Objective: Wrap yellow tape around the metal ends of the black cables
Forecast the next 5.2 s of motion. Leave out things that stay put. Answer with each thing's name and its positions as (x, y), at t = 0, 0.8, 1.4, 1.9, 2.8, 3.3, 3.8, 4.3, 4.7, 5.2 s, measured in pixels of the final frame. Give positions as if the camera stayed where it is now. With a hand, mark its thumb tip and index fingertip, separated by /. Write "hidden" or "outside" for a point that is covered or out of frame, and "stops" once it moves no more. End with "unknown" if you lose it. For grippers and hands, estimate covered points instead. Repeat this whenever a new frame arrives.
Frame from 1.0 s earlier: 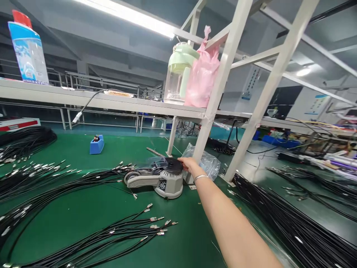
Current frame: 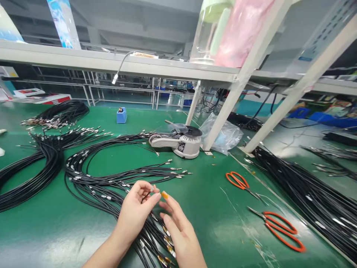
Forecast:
black cable with metal end: (151, 191) (154, 199) (154, 199) (155, 195) (162, 201) stops
small piece of yellow tape: (165, 195) (163, 200) (162, 204) (163, 205) (166, 207) stops
left hand: (160, 192)/(153, 189) (159, 199)/(156, 192) (160, 199)/(155, 191) (159, 197)/(160, 194) (157, 205)/(166, 208) (156, 204)/(167, 204) (158, 205)/(167, 201) (156, 206)/(168, 204) (157, 205)/(166, 205) (155, 206)/(166, 208)
right hand: (164, 212)/(162, 195) (160, 198)/(160, 199) (161, 203)/(159, 201) (170, 197)/(170, 202) (167, 221)/(163, 204) (165, 219)/(162, 202) (165, 219)/(162, 202) (164, 219)/(161, 203) stops

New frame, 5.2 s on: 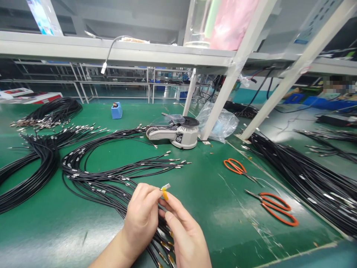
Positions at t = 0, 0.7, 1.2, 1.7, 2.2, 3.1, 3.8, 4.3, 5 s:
small piece of yellow tape: (165, 196) (165, 195) (165, 194) (164, 193) (164, 190) (165, 188) (164, 189) (161, 188) (161, 188)
left hand: (156, 195)/(167, 196) (155, 195)/(166, 195) (155, 195)/(167, 191) (154, 194)/(166, 187) (159, 193)/(166, 186) (159, 193)/(164, 187) (158, 189)/(162, 193) (157, 190)/(160, 193) (157, 189)/(159, 195)

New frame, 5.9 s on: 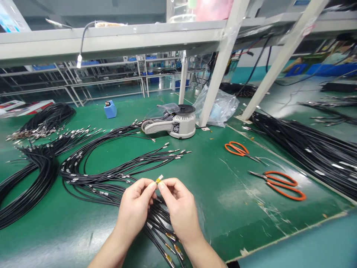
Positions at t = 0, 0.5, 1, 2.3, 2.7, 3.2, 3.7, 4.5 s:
black cable with metal end: (156, 183) (156, 186) (161, 195) hidden hidden hidden hidden hidden
small piece of yellow tape: (158, 181) (158, 184) (162, 193) hidden hidden hidden hidden hidden
clear plastic tape dispenser cover: (170, 108) (170, 108) (170, 108) (166, 106) (126, 116) (124, 130) (123, 135) (122, 132)
left hand: (157, 182)/(157, 191) (159, 185)/(155, 197) (162, 193)/(159, 203) (161, 106)/(160, 104) (125, 117)/(123, 117) (123, 135)/(125, 135) (118, 143)/(115, 139) (122, 134)/(123, 130)
right hand: (159, 183)/(158, 188) (159, 184)/(159, 188) (166, 188)/(163, 183) (188, 154)/(186, 158) (186, 155)/(184, 159) (169, 129)/(167, 132) (140, 132)/(140, 130) (144, 125)/(144, 125)

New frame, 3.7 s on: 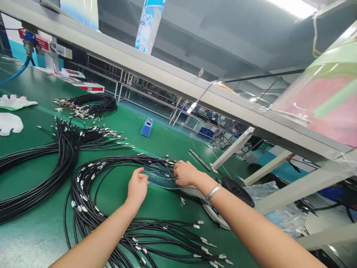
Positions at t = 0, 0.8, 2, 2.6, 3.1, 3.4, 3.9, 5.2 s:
roll of yellow tape: hidden (184, 180) (187, 177) (185, 177) (185, 177) (186, 178) (184, 177) (208, 178)
left hand: (144, 177)/(143, 168) (157, 173)/(160, 168) (189, 172)/(186, 171) (185, 180)/(183, 175) (185, 176)/(184, 175) (188, 177)/(184, 174) (193, 171)/(189, 170) (211, 174)/(207, 173)
right hand: (173, 179)/(173, 176) (181, 174)/(181, 174) (191, 180)/(186, 175) (186, 176)/(186, 173) (186, 175)/(185, 173) (186, 175)/(185, 172) (185, 175)/(184, 172) (212, 172)/(206, 168)

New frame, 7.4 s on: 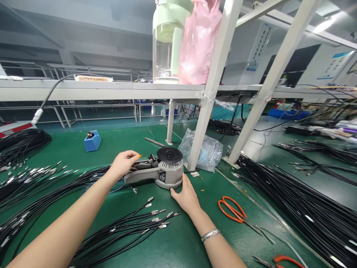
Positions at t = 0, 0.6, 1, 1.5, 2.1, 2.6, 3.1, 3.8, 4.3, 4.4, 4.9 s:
roll of yellow tape: (137, 159) (138, 159) (139, 159) (139, 160) (140, 160) (140, 160) (139, 160) (140, 161) (140, 160) (140, 161) (144, 161)
left hand: (142, 155)/(140, 159) (143, 156)/(141, 159) (145, 156)/(142, 159) (146, 157)/(143, 160) (145, 157)/(142, 161) (145, 157)/(142, 160) (144, 157)/(141, 160) (143, 157)/(142, 161) (142, 157)/(142, 161) (142, 157)/(142, 160) (144, 159)/(147, 159)
right hand: (175, 187)/(183, 173) (177, 187)/(181, 174) (175, 188)/(182, 174) (173, 187)/(181, 173) (171, 189)/(181, 173) (176, 187)/(181, 175) (176, 187)/(181, 175) (176, 187)/(177, 183) (174, 188)/(177, 186) (173, 188)/(172, 192) (178, 187)/(177, 192)

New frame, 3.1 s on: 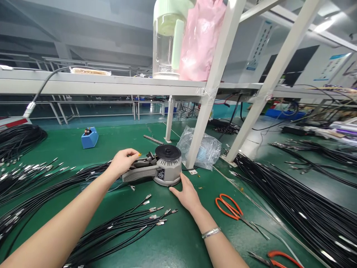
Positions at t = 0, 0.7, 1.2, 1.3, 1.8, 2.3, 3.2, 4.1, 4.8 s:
roll of yellow tape: (137, 158) (138, 158) (138, 158) (138, 159) (143, 159) stops
left hand: (143, 155)/(140, 158) (141, 155)/(140, 159) (141, 155)/(140, 159) (141, 154)/(140, 158) (142, 157)/(146, 157) (143, 156)/(146, 156) (145, 155)/(146, 158) (153, 159)/(145, 160) (148, 159)/(145, 162)
right hand: (174, 185)/(179, 173) (174, 185)/(175, 181) (173, 186)/(175, 184) (171, 186)/(171, 190) (176, 185)/(175, 190) (176, 185)/(174, 191) (175, 186)/(174, 190) (173, 183)/(172, 187) (179, 180)/(175, 176)

